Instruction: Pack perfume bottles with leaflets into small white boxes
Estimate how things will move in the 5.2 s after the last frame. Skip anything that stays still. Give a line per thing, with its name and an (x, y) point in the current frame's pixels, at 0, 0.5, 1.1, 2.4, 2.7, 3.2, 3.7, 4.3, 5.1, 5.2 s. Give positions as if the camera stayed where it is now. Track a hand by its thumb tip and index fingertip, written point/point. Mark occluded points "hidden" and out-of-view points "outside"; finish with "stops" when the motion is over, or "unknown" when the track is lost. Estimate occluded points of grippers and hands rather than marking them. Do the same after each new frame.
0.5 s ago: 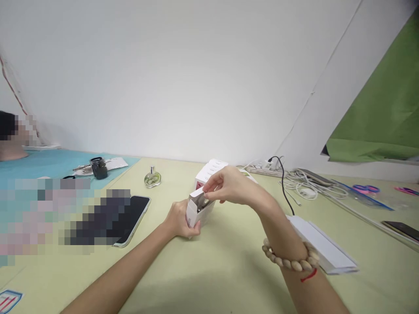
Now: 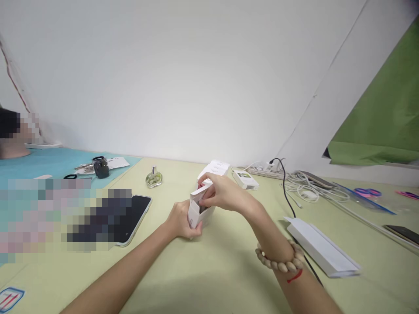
right hand: (205, 205)/(199, 188) (213, 189)/(209, 187) (212, 197)/(204, 199) (216, 197)/(210, 194) (214, 199)/(209, 197) (213, 198)/(207, 196) (208, 195)/(209, 175) (206, 179)/(205, 189) (207, 188)/(212, 199) (207, 188)/(212, 200)

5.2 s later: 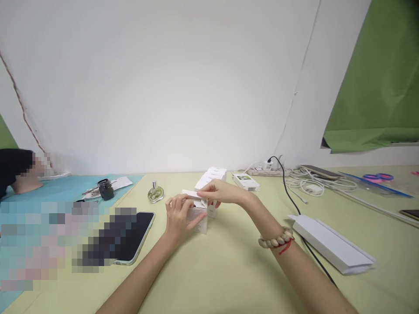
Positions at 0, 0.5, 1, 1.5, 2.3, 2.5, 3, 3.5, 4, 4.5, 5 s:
white perfume box with flower picture: (198, 216) (198, 217) (197, 217) (198, 217) (194, 217) (197, 210) (203, 208) (205, 206) (205, 204) (201, 202) (201, 204)
left hand: (203, 213)/(194, 207) (200, 211)/(196, 208) (198, 209)/(192, 200) (197, 211)/(192, 201) (194, 216)/(194, 205) (199, 214)/(191, 200) (204, 221)/(193, 195) (211, 222)/(201, 203) (216, 230)/(220, 214) (213, 231)/(217, 210) (215, 237)/(213, 215)
right hand: (199, 196)/(207, 206) (200, 203)/(194, 204) (203, 206)/(193, 204) (200, 208)/(196, 209) (200, 210)/(196, 205) (204, 192)/(204, 187) (244, 192)/(249, 181) (247, 194)/(252, 187) stops

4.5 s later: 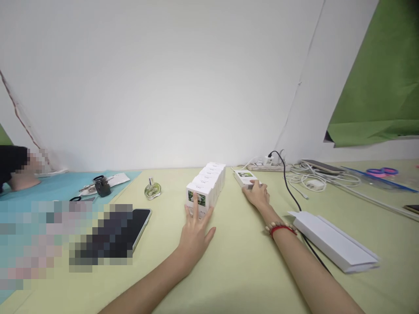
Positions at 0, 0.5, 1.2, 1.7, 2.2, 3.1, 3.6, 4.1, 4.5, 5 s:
white perfume box with flower picture: (198, 199) (193, 201) (203, 198) (204, 192) (198, 193) stops
white perfume box with flower picture: (246, 178) (244, 178) (247, 179) (247, 179) (244, 180) (243, 184) (244, 184) (238, 173) (192, 206) (199, 256)
round glass perfume bottle: (153, 189) (153, 189) (153, 189) (153, 189) (153, 189) (153, 190) (183, 197) (177, 200) stops
folded white card insert: (335, 242) (335, 242) (335, 242) (335, 242) (335, 242) (335, 242) (335, 242) (335, 242) (335, 242) (346, 249)
left hand: (210, 228)/(214, 207) (213, 234)/(210, 211) (222, 237)/(210, 209) (227, 227)/(214, 206) (213, 214)/(213, 203) (156, 193)/(152, 190) (179, 201)/(180, 191) (203, 205)/(187, 183) (190, 194)/(190, 193) (202, 226)/(204, 215)
right hand: (245, 188)/(253, 183) (244, 190)/(252, 182) (243, 189)/(251, 182) (244, 186)/(252, 180) (243, 190)/(249, 184) (238, 192)/(243, 183) (241, 190)/(245, 184) (255, 192)/(246, 179) (222, 197)/(219, 202) (278, 214)/(292, 206)

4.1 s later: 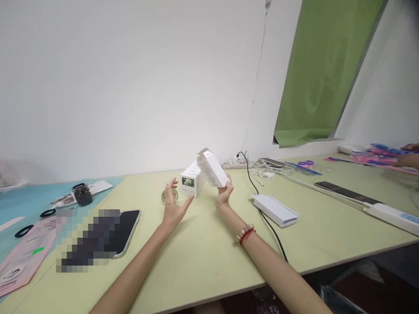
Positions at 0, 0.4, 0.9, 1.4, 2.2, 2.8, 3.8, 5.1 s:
white perfume box with flower picture: (213, 168) (181, 195) (187, 237) (176, 235) stops
folded white card insert: (275, 210) (275, 210) (282, 214) (253, 208) (187, 195) (184, 193) (186, 194) (183, 195)
left hand: (189, 195)/(175, 179) (177, 188)/(177, 188) (189, 214)/(189, 207) (180, 203)/(182, 201) (196, 208)/(181, 187) (190, 205)/(176, 186) (189, 206)/(177, 185) (193, 207)/(178, 187)
right hand: (226, 182)/(220, 174) (202, 189)/(201, 193) (244, 200)/(253, 192) unknown

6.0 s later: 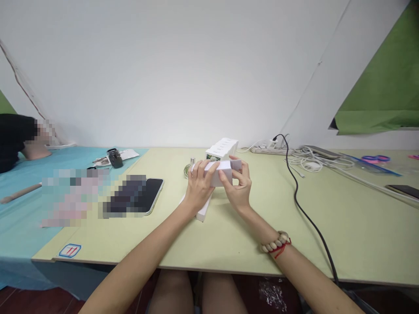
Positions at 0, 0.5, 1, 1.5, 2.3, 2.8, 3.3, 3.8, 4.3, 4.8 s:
white perfume box with flower picture: (204, 208) (204, 208) (204, 208) (210, 203) (211, 208) (213, 203) (219, 207) (218, 202) (215, 194) (217, 194)
folded white card insert: (222, 171) (220, 169) (239, 168) (234, 167) (229, 169) (226, 167) (227, 170) (228, 166) (223, 166) (223, 167)
left hand: (214, 181)/(220, 164) (221, 187)/(208, 159) (225, 194)/(212, 168) (222, 195)/(207, 177) (226, 191)/(220, 187) (224, 185)/(209, 176) (228, 188)/(213, 179) (228, 184)/(212, 172) (223, 182)/(207, 167) (225, 184)/(208, 168)
right hand: (222, 172)/(220, 173) (220, 174)/(242, 151) (236, 165)/(238, 159) (230, 167)/(233, 161) (235, 162)/(237, 161) (233, 164)/(244, 149) (236, 162)/(235, 158) (245, 158)/(241, 158) (244, 163)/(238, 156) (244, 163)/(238, 155)

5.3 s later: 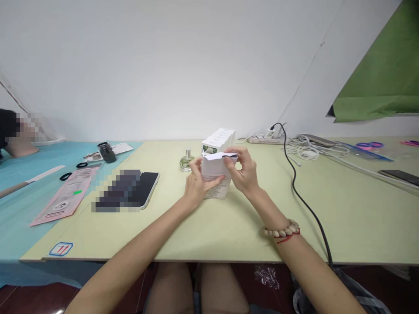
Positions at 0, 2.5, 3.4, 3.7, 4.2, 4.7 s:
white perfume box with flower picture: (215, 186) (181, 168) (199, 167) stops
round glass perfume bottle: (187, 162) (211, 160) (205, 129) (203, 143) (200, 138) (199, 143)
folded white card insert: (217, 164) (171, 153) (199, 155) hidden hidden hidden
left hand: (224, 177)/(203, 160) (167, 158)/(170, 161) (195, 161)/(197, 159) (191, 161)/(193, 149) (193, 161)/(196, 161) (194, 163)/(185, 152)
right hand: (227, 157)/(225, 152) (205, 164)/(198, 151) (202, 138)/(206, 124) (202, 152)/(203, 136) (198, 145)/(200, 132) (197, 151)/(197, 140)

